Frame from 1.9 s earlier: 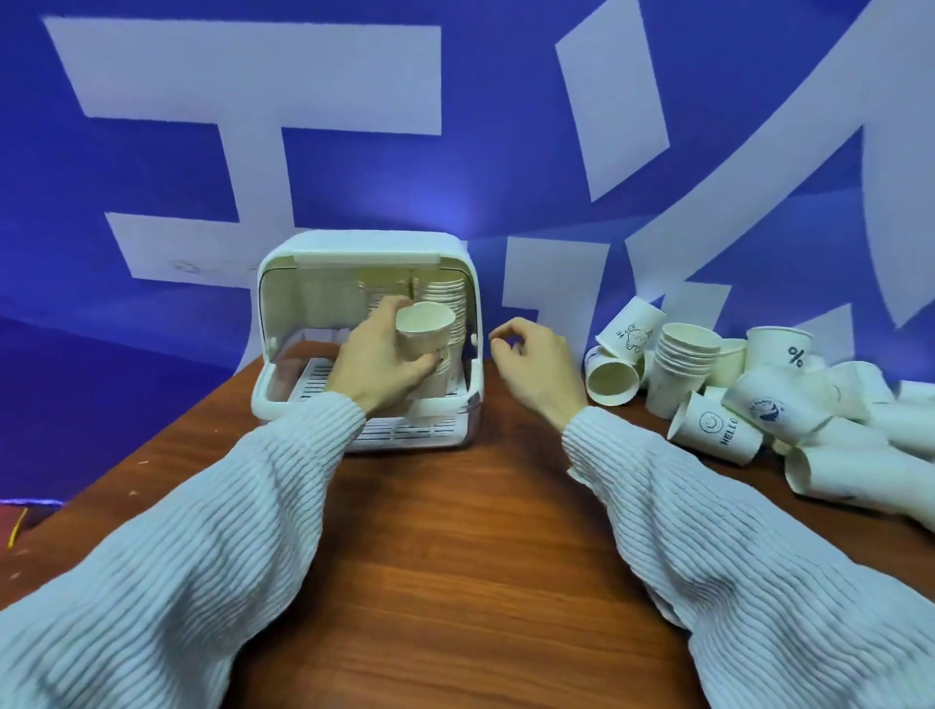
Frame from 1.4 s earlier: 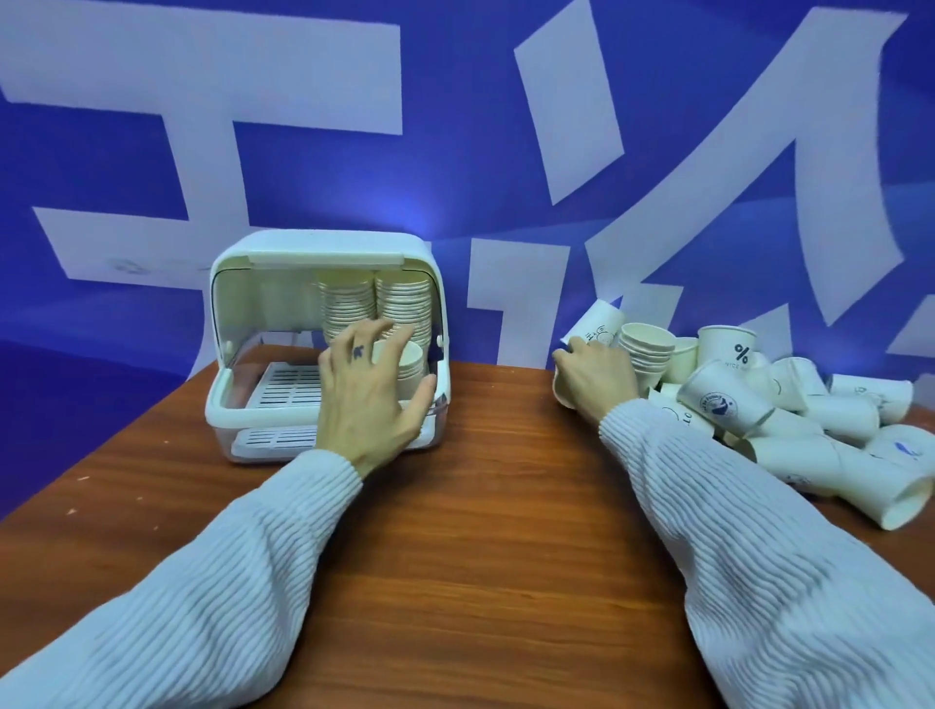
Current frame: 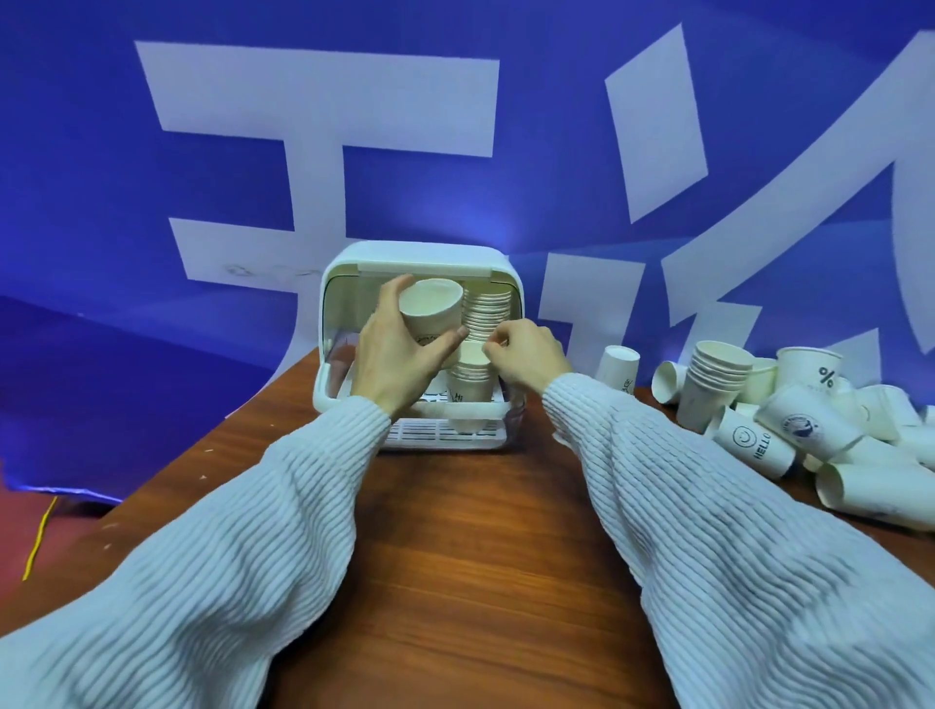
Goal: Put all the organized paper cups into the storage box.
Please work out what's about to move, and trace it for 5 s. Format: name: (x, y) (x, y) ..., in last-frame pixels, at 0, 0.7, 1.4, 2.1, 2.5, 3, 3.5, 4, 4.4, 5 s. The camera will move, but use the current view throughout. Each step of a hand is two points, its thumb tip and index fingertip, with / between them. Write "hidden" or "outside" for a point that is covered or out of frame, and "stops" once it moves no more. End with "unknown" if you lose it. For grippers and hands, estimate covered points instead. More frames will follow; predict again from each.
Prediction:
paper cup with animal drawing: (618, 370) (614, 378) (601, 384) (556, 360) (421, 315) (438, 308) (470, 357) stops
white paper cup: (432, 310) (477, 360) (471, 365) hidden hidden hidden hidden hidden hidden hidden
HELLO smiley paper cup: (752, 443) (752, 443) (752, 443) (683, 406) (488, 307) (465, 363) hidden hidden hidden hidden
paper cup with blue logo: (808, 421) (808, 421) (808, 421) (808, 421) (808, 421) (808, 421) (808, 421) (758, 488) (711, 481) (648, 439)
left hand: (465, 329)/(412, 278) (502, 360)/(468, 335) (607, 417)/(584, 333) (575, 373)/(527, 314) (426, 301)/(378, 270) (438, 300)/(415, 259) (493, 355)/(463, 349) (643, 424)/(647, 377) (732, 509)/(663, 399) (673, 454)/(618, 383)
right hand: (492, 343)/(489, 352) (606, 374)/(607, 344) (624, 374)/(615, 377) (685, 385)/(684, 385) (508, 315)/(505, 309) (471, 365)/(469, 337) (581, 358)/(578, 351) (715, 525)/(705, 437) (714, 454)/(713, 450) (715, 373)/(726, 383)

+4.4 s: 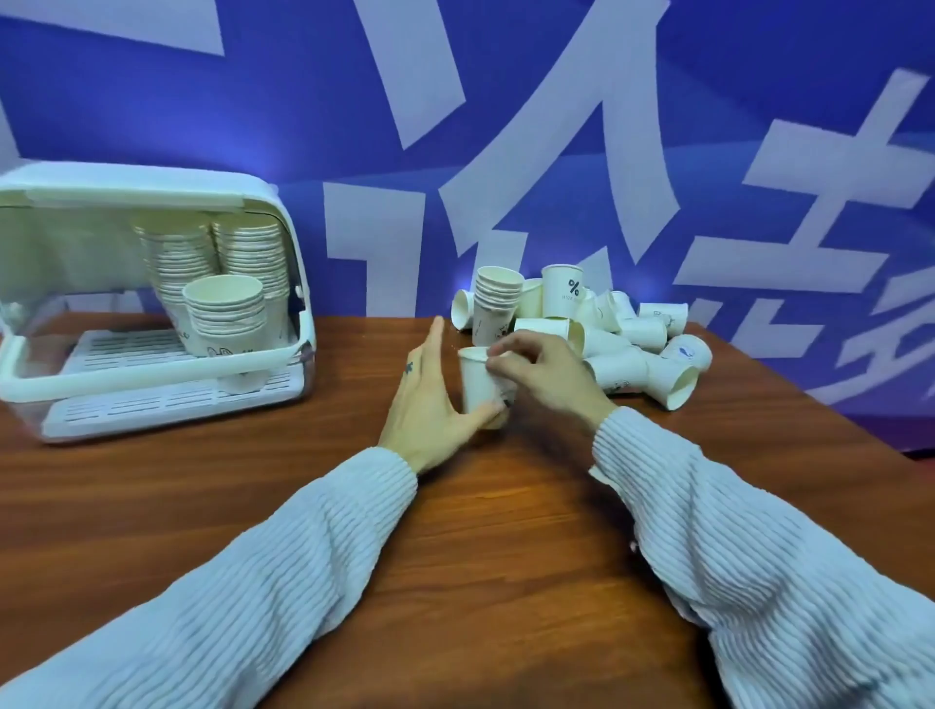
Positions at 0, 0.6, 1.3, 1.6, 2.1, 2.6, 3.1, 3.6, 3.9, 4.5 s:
paper cup with blue logo: (486, 386) (419, 351) (144, 235) (5, 210) (53, 226) (179, 268) (196, 285) (196, 285) (196, 285) hidden
short stack of paper cups: (495, 304) (495, 304) (495, 304) (495, 304) (495, 304) (495, 304) (495, 304) (462, 318) (390, 326) (258, 296)
white printed paper cup: hidden (490, 285) (301, 200) (210, 248) (210, 296) hidden hidden hidden hidden hidden
left hand: (501, 405)/(442, 320) (453, 369)/(401, 311) (242, 255)/(152, 202) (120, 225)/(7, 188) (152, 237)/(57, 202) (230, 280)/(170, 237) (254, 286)/(210, 238) (358, 355)/(353, 310) (394, 380)/(363, 299) (271, 309)/(204, 225)
right hand: (486, 362)/(487, 359) (491, 294)/(500, 301) (334, 197)/(328, 194) (233, 261)/(212, 254) (218, 328)/(222, 312) (209, 335)/(259, 232) (408, 300)/(424, 259) (459, 306)/(454, 284) (387, 332)/(376, 316) (366, 193)/(348, 199)

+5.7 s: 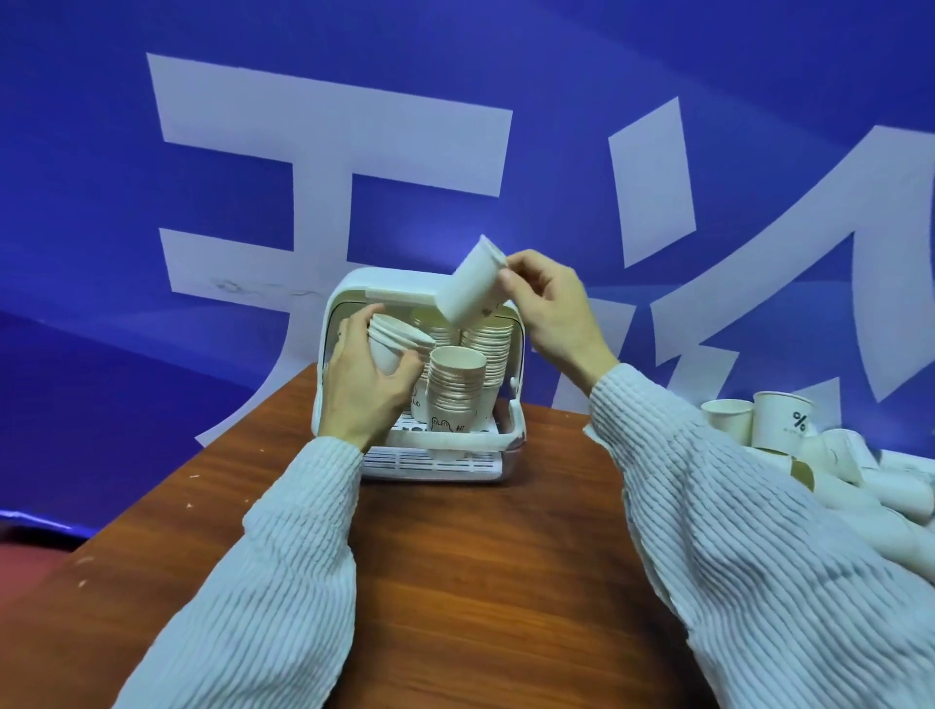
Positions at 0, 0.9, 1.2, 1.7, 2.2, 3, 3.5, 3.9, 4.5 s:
short stack of paper cups: (394, 346) (415, 342) (417, 341) (381, 338) (445, 294) (459, 366) (388, 340) (393, 331) (404, 342)
white printed paper cup: hidden hidden (430, 323) (459, 331) (460, 366) hidden hidden hidden hidden
left hand: (413, 352)/(385, 307) (421, 340)/(399, 295) (453, 359)/(415, 300) (417, 336)/(370, 291) (469, 293)/(422, 256) (472, 386)/(448, 331) (406, 349)/(365, 321) (416, 342)/(376, 305) (644, 423)/(642, 415)
right hand: (505, 273)/(498, 287) (453, 344)/(447, 298) (455, 340)/(446, 339) (482, 331)/(480, 332) (450, 391)/(462, 344) (465, 407)/(486, 334) (458, 402)/(477, 338) (458, 401)/(449, 368) (624, 441)/(604, 426)

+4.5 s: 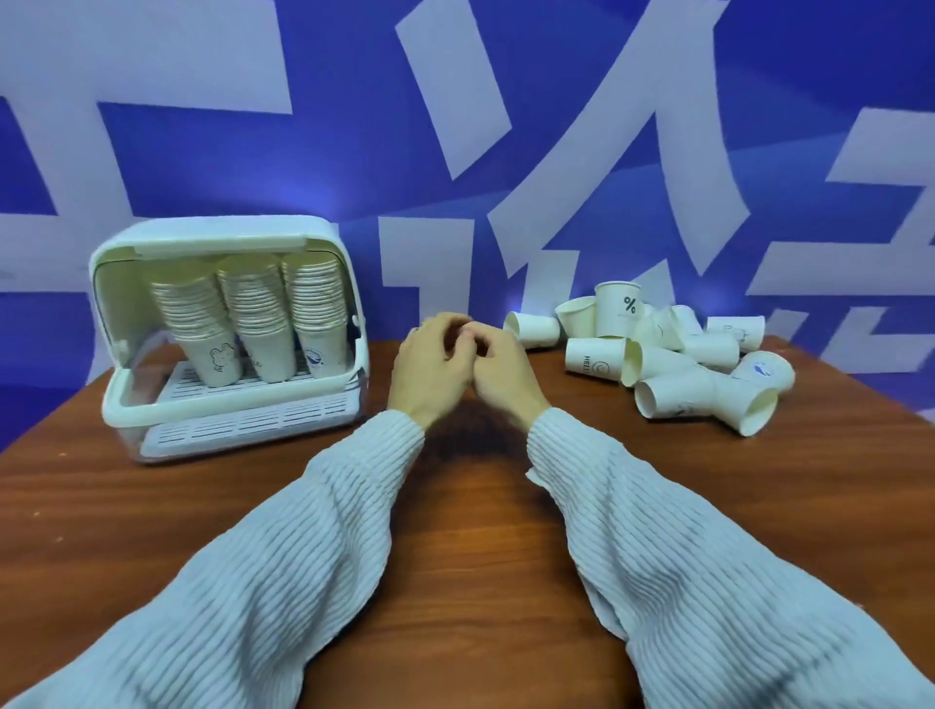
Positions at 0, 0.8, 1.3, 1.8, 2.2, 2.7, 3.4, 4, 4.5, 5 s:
paper cup with blue logo: (675, 395) (607, 400) (596, 402) (585, 404) (456, 324) (186, 330) (297, 338) (294, 357) stops
paper cup with percent sign: (742, 403) (742, 403) (723, 396) (706, 389) (537, 317) (272, 342) hidden hidden hidden hidden
white paper cup: (656, 364) (656, 364) (656, 364) (656, 364) (656, 364) (656, 364) (656, 364) (656, 364) (661, 362) (700, 367)
left hand: (469, 335)/(473, 328) (587, 453)/(587, 375) unknown
right hand: (461, 357)/(440, 346) (597, 384)/(611, 378) unknown

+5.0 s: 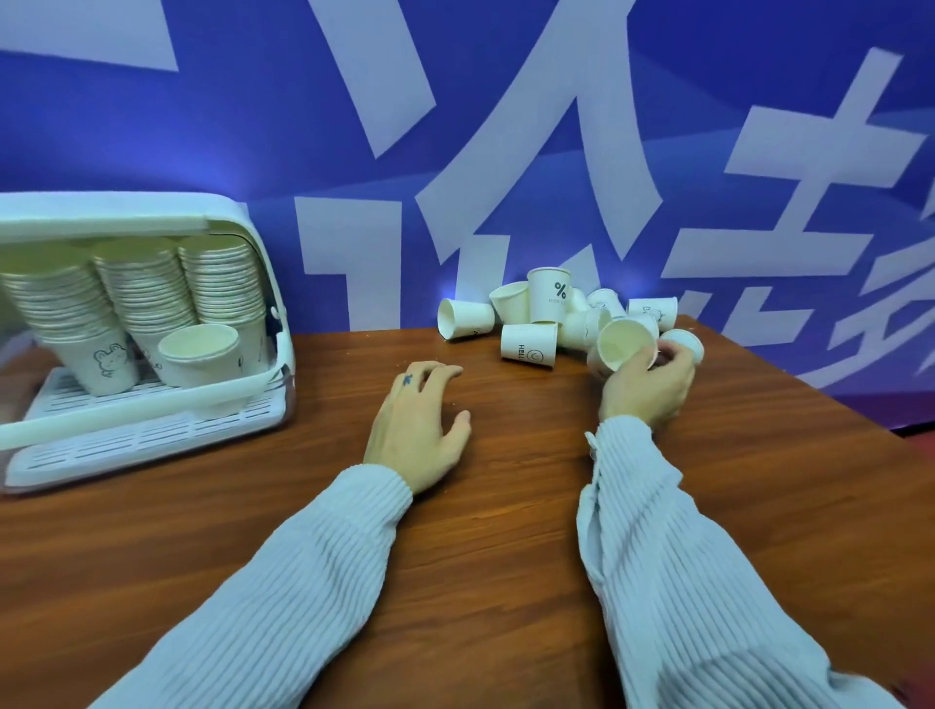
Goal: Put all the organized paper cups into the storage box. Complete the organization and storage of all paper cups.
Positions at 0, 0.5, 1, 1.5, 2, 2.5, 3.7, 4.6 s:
white paper cup: (624, 346) (451, 397) (392, 398) outside (98, 289) (203, 344) (192, 346) hidden
white paper cup: (628, 342) (467, 391) (459, 367) (187, 295) (201, 351) hidden hidden hidden
white paper cup with small print: (466, 319) (466, 319) (466, 319) (466, 319) (466, 319) (466, 319) (383, 395) (142, 292)
paper cup with percent sign: (549, 295) (549, 295) (549, 295) (549, 295) (549, 295) (549, 295) (549, 295) (285, 272)
left hand: (464, 410)/(457, 366) (448, 433)/(446, 365) (393, 428)/(387, 366) (21, 224)/outside (158, 296)/(65, 258) (229, 353)/(192, 322) (388, 429)/(358, 341) (149, 285)/(67, 251)
right hand: (655, 347)/(655, 345) (466, 386)/(468, 385) (482, 359)/(479, 357) (236, 271)/(231, 269) (223, 330)/(216, 332) (260, 312)/(254, 279) (516, 351)/(512, 336) (318, 290)/(315, 272)

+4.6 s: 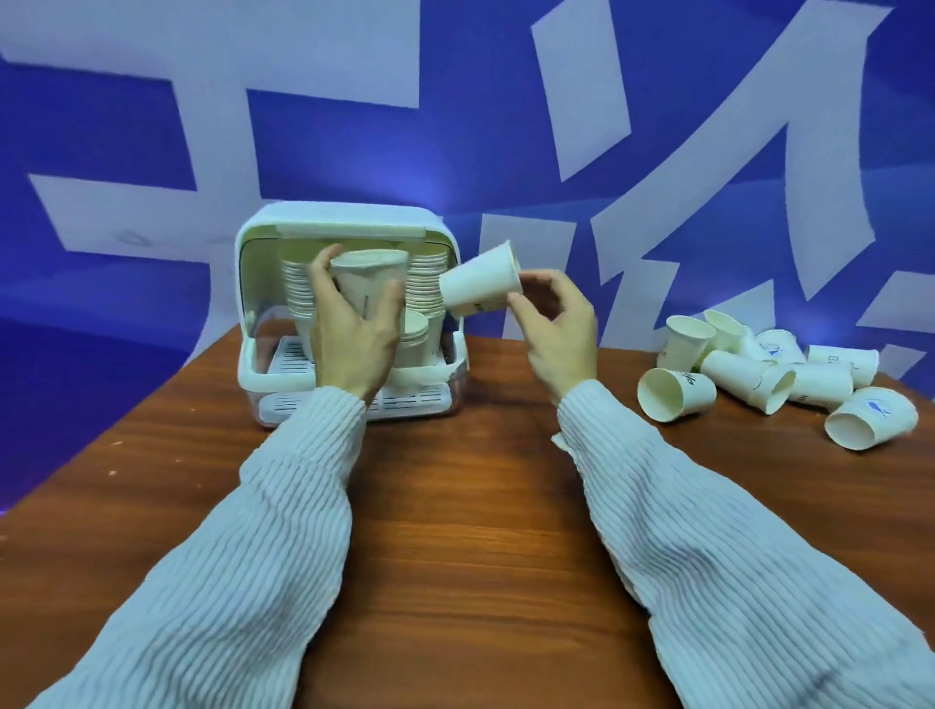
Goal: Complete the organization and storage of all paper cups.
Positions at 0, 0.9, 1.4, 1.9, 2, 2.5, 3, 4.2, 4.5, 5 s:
white paper cup with small print: (370, 285) (391, 275) (414, 326) (398, 325) (398, 325) (398, 325) (398, 325) hidden hidden hidden
paper cup with percent sign: (481, 279) (416, 332) hidden hidden hidden hidden hidden hidden hidden hidden
HELLO smiley paper cup: (676, 395) (676, 395) (676, 395) (714, 421) (721, 426) (674, 415) (685, 410) (339, 322) (315, 311) (342, 259)
HELLO smiley paper cup: (763, 384) (763, 384) (763, 384) (763, 384) (763, 384) (763, 384) (771, 388) (408, 271) (390, 295) (399, 323)
paper cup with blue logo: (732, 374) (732, 374) (732, 374) (732, 374) (732, 374) (732, 374) (740, 382) (780, 412) stops
left hand: (398, 281)/(346, 249) (409, 281)/(364, 233) (432, 324)/(404, 288) (640, 399)/(635, 345) (656, 431)/(661, 369) (670, 446)/(631, 361) (680, 439)/(642, 350) (378, 329)/(310, 277) (361, 317)/(291, 272) (385, 268)/(322, 232)
right hand: (515, 298)/(515, 282) (384, 341)/(430, 292) (436, 349)/(450, 276) (694, 403)/(694, 380) (719, 420)/(713, 397) (778, 389)/(804, 381) (787, 381)/(781, 385) (429, 278)/(420, 270) (382, 297)/(379, 291) (388, 352)/(387, 337)

